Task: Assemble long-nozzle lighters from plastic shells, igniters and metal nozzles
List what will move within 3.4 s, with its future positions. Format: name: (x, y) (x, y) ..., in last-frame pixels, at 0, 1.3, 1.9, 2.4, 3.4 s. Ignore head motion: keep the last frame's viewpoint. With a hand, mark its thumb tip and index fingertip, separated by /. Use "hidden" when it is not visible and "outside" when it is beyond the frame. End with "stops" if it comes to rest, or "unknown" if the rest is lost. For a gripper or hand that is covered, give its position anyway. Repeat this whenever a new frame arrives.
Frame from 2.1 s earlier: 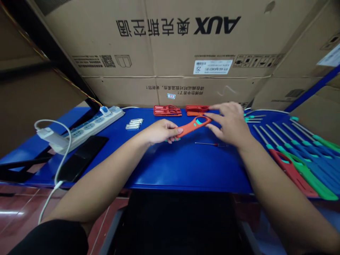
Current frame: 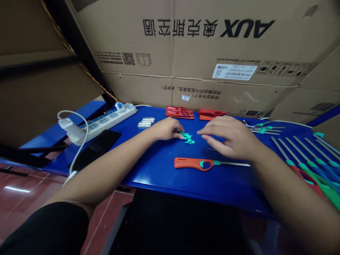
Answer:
orange long-nozzle lighter: (203, 164) (203, 164) (196, 163) (194, 164) (194, 165)
small green plastic part: (182, 134) (189, 142) hidden hidden hidden
left hand: (182, 139)/(184, 134) (197, 139)/(189, 142) (180, 169)/(179, 159) stops
right hand: (205, 140)/(199, 138) (194, 140)/(190, 140) (184, 160)/(181, 164) (180, 167)/(179, 168) (182, 172)/(185, 170)

